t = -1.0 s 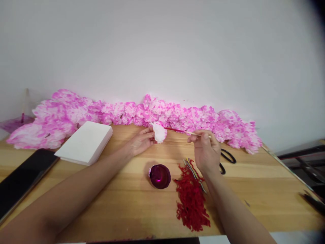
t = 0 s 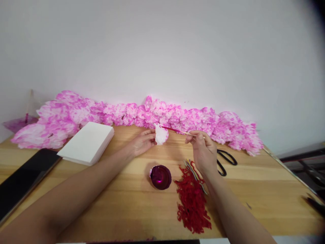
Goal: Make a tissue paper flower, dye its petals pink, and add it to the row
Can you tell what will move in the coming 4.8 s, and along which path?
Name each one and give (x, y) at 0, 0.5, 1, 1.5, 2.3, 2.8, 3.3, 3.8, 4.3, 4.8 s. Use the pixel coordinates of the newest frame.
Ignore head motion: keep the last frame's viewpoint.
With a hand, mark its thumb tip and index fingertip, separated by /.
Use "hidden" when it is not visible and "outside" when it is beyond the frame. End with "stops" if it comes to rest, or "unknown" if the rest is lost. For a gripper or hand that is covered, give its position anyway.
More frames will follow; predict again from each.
thin wooden stick with dyed tip: (181, 131) (181, 133) (181, 134) (181, 135) (179, 139) (180, 142) (179, 139) (181, 137) (182, 139) (180, 160)
right hand: (198, 134)/(190, 133) (198, 133)/(191, 134) (197, 133)/(190, 134) (198, 133)/(191, 135) (194, 135)/(187, 138) (195, 135)/(188, 138) (191, 135)/(186, 136) (195, 133)/(191, 135) (194, 133)/(189, 138) (196, 145)/(188, 155)

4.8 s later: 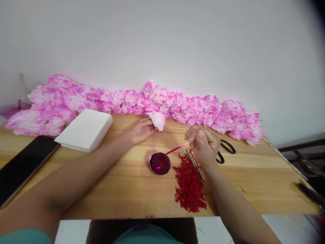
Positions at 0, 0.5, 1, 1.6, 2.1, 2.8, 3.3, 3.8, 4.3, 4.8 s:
white and pink tissue paper flower: (158, 120) (159, 121) (162, 123) (164, 127) (164, 127) (163, 125) (163, 124) (162, 122) stops
thin wooden stick with dyed tip: (180, 147) (176, 151) (185, 131) (181, 123) (183, 123) (181, 125) (179, 129) (182, 130) (180, 128) (176, 132)
left hand: (156, 123)/(156, 120) (156, 124)/(156, 120) (159, 126)/(158, 121) (161, 128)/(157, 124) (160, 126)/(157, 123) (159, 125)/(158, 121) stops
right hand: (197, 132)/(188, 142) (183, 138)/(180, 149) (205, 122)/(197, 128) (196, 125)/(190, 123) (199, 124)/(193, 123) (195, 126)/(188, 125) (190, 129)/(184, 129) (194, 129)/(188, 129) (192, 127)/(186, 129) (184, 132)/(179, 133)

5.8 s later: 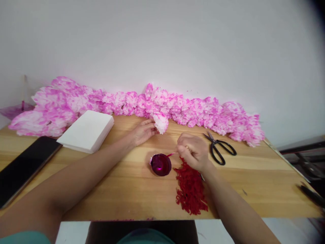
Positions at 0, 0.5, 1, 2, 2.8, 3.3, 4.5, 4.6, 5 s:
thin wooden stick with dyed tip: (174, 153) (179, 146) (181, 127) (180, 131) (180, 128) (188, 126) (188, 125) (187, 119) (182, 117)
left hand: (159, 125)/(159, 121) (159, 126)/(158, 123) (159, 125)/(158, 122) (157, 124)/(156, 121) (157, 125)/(156, 121) (157, 125)/(156, 122) (157, 127)/(155, 126) stops
right hand: (179, 146)/(180, 157) (191, 130)/(186, 140) (199, 124)/(191, 127) (195, 125)/(187, 129) (197, 123)/(188, 127) (213, 120)/(202, 125) (216, 116)/(201, 123) (214, 111)/(200, 118) (208, 107)/(195, 114)

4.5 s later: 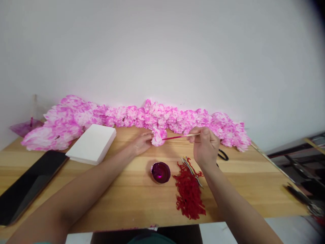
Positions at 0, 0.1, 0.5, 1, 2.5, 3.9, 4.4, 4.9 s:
thin wooden stick with dyed tip: (182, 136) (181, 132) (177, 129) (175, 177) (170, 183) stops
left hand: (155, 138)/(154, 137) (156, 138)/(154, 137) (155, 139)/(154, 138) (155, 136)/(153, 132) (155, 137)/(155, 129) (162, 141)/(159, 135) stops
right hand: (203, 129)/(192, 134) (202, 125)/(192, 130) (197, 121)/(188, 126) (176, 186)/(172, 184) (162, 137)/(159, 138) (162, 136)/(161, 137) (161, 139)/(160, 138) (161, 139)/(159, 138)

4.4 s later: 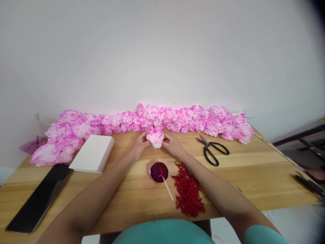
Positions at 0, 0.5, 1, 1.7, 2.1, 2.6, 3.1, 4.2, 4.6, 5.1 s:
white and pink tissue paper flower: (155, 138) (156, 138) (156, 138) (157, 140) (157, 139) (156, 141) (156, 140) (133, 101) (128, 105) (134, 105)
left hand: (155, 142)/(152, 136) (157, 143)/(153, 136) (157, 143)/(153, 138) (157, 146)/(154, 140) (157, 144)/(153, 139) (157, 144)/(154, 139) (157, 144)/(153, 140) (133, 112)/(136, 112) (133, 116)/(136, 115) (133, 119)/(138, 116)
right hand: (157, 141)/(156, 140) (157, 142)/(155, 140) (157, 141)/(156, 140) (157, 142)/(156, 141) (158, 141)/(156, 140) (159, 141)/(158, 142) (159, 141)/(161, 143) (138, 105)/(140, 108) (137, 105)/(135, 107) (143, 104)/(140, 105)

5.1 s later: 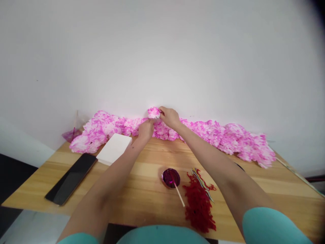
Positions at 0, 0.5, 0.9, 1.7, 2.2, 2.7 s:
white and pink tissue paper flower: (154, 113) (154, 118) (152, 121) (152, 121) (156, 121) hidden
left hand: (151, 125)/(155, 123) (151, 127)/(153, 127) (150, 128)/(152, 129) (150, 128)/(152, 129) (147, 125)/(149, 123) (149, 122)/(150, 118)
right hand: (163, 113)/(159, 114) (163, 116)/(158, 115) (161, 118)/(157, 117) (161, 118)/(156, 119) (173, 123)/(167, 122) (168, 141)/(163, 138)

